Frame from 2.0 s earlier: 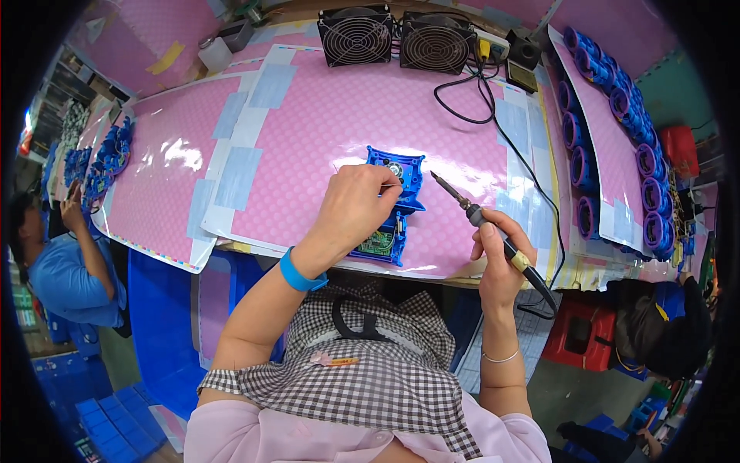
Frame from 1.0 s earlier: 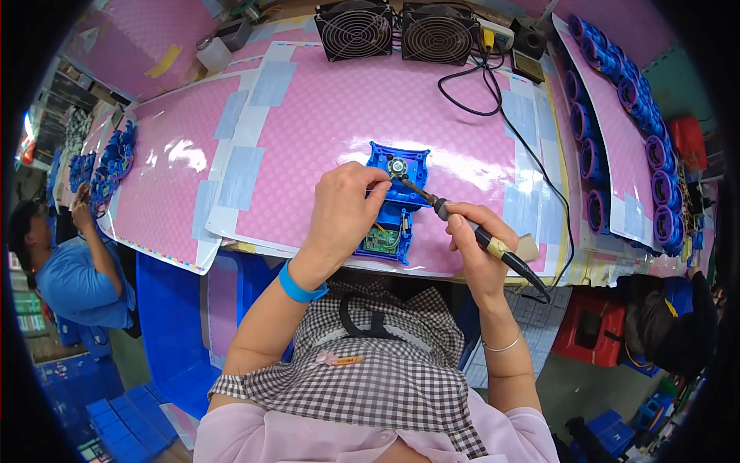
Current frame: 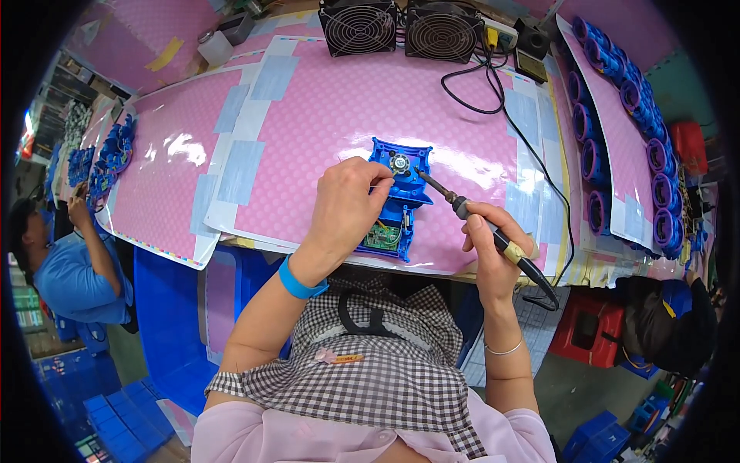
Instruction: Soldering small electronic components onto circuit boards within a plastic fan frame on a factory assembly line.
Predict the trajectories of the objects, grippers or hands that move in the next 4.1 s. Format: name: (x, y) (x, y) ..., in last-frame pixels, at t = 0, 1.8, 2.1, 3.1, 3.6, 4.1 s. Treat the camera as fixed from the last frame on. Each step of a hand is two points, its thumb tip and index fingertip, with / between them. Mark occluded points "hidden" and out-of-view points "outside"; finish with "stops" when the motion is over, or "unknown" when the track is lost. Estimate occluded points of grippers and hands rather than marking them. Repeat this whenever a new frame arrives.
soldering iron: (476, 220) (662, 257) (515, 190) (475, 161) (480, 163) (517, 212)
opened blue housing with wired halves: (393, 199) (205, 120) (195, 129) (195, 122) stops
blue housing half with speaker: hidden (669, 207) (454, 165) (406, 169) (423, 151) (410, 169)
blue housing half with circuit board: hidden (661, 221) (464, 186) (385, 218) (379, 226) (393, 232)
left hand: (387, 181)/(385, 175) (210, 156)/(213, 150) (206, 141)/(202, 138) (362, 216)/(336, 225) (347, 223)/(327, 228) (325, 183)/(327, 187)
right hand: (473, 217)/(469, 204) (660, 230)/(671, 231) (490, 200)/(501, 182) (441, 172)/(449, 161) (451, 169)/(465, 158) (493, 233)/(497, 207)

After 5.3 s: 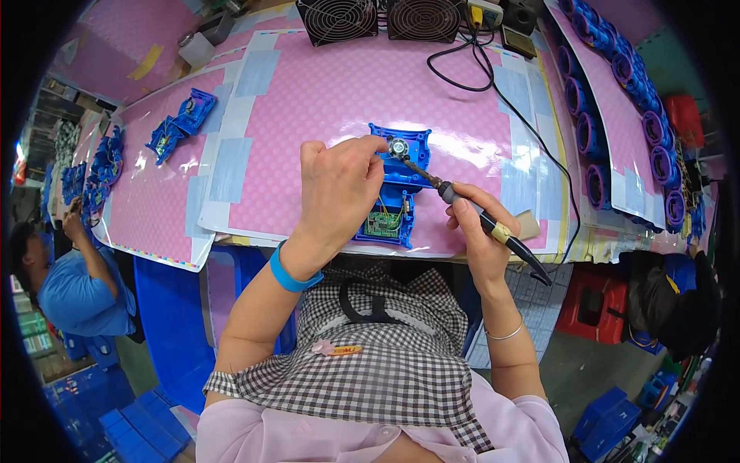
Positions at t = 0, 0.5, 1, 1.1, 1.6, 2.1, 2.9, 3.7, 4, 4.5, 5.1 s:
soldering iron: (465, 205) (489, 204) (480, 202) (480, 202) (479, 202) (480, 203) (480, 203) (497, 206) (496, 202) (482, 203) (468, 204)
left hand: (375, 162)/(381, 154) (396, 169)/(399, 159) (402, 164)/(406, 155) (403, 163)/(406, 153) (385, 155)/(376, 142) (392, 175)/(395, 170) (395, 173)/(397, 170) (396, 174)/(396, 172) (395, 173)/(396, 171) (365, 161)/(358, 156) (387, 163)/(383, 157)
right hand: (458, 202)/(454, 184) (481, 199)/(479, 184) (472, 199)/(469, 184) (472, 198)/(469, 183) (470, 202)/(469, 188) (470, 203)/(469, 188) (474, 201)/(470, 185) (494, 204)/(491, 189) (491, 202)/(491, 182) (480, 204)/(478, 186) (458, 202)/(457, 185)

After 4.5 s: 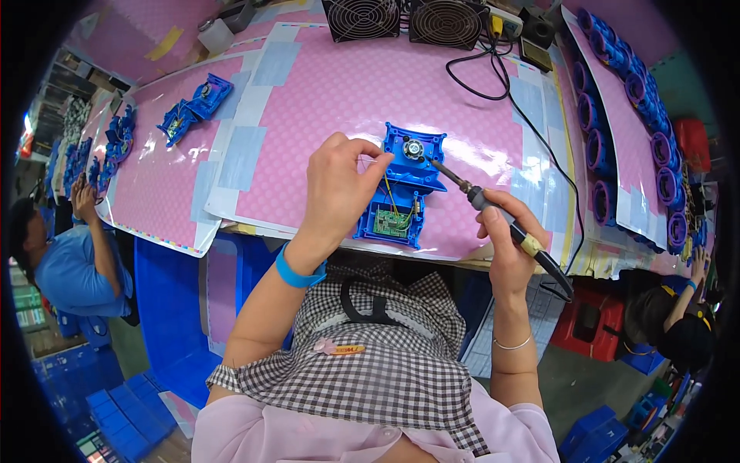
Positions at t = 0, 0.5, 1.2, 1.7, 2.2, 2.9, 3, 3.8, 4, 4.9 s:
soldering iron: (491, 210) (477, 209) (493, 206) (522, 206) (417, 183) (243, 70) (543, 87) (673, 193) (608, 188) (465, 147)
blue housing half with speaker: (414, 155) (414, 155) (414, 155) (414, 155) (395, 142) (208, 82) stops
blue housing half with circuit board: (392, 218) (392, 218) (392, 218) (392, 218) (377, 205) (191, 120) stops
blue housing half with speaker: hidden hidden hidden hidden hidden hidden hidden (685, 162) (594, 134) (420, 120)
blue housing half with circuit board: hidden hidden hidden hidden hidden hidden hidden (662, 153) (564, 143) (376, 220)
left hand: (379, 158)/(372, 153) (400, 163)/(397, 156) (399, 167)/(398, 158) (401, 167)/(399, 164) (254, 162)/(274, 180) (235, 202)/(249, 193) (253, 188)/(270, 178) unknown
right hand: (490, 210)/(489, 192) (468, 207)/(468, 190) (484, 204)/(485, 185) (495, 215)/(495, 207) (377, 236)/(399, 202) (229, 82)/(246, 66) (525, 37)/(545, 38) (671, 180)/(679, 180) (590, 173)/(607, 169) (445, 155)/(456, 154)

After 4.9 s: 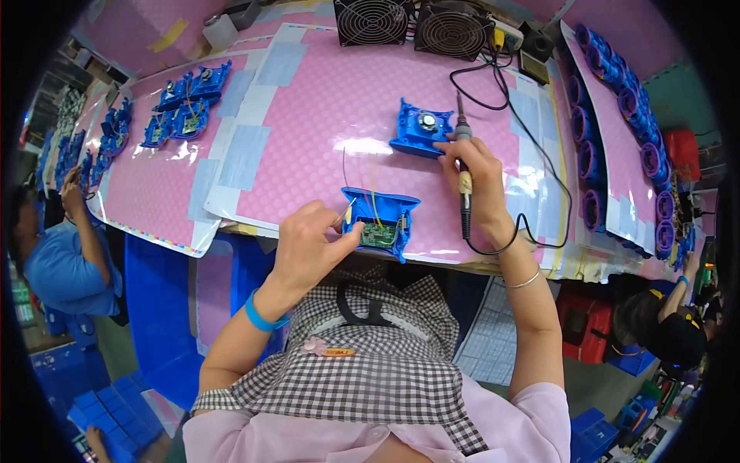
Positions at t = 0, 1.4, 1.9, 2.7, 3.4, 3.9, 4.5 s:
soldering iron: (464, 156) (467, 209) (484, 207) (480, 205) (480, 206) stops
blue housing half with speaker: (423, 128) (406, 158) stops
left hand: (357, 228)/(337, 234) (379, 173)/(385, 167) (386, 176)/(391, 168) (395, 166)/(400, 157) (384, 167)/(381, 159) (403, 177)/(401, 168) (403, 177)/(401, 170)
right hand: (444, 163)/(455, 162) (459, 205)/(455, 189) (478, 204)/(474, 189) (472, 199)/(471, 186) (475, 198)/(472, 187) (476, 201)/(473, 189) (476, 205)/(472, 193)

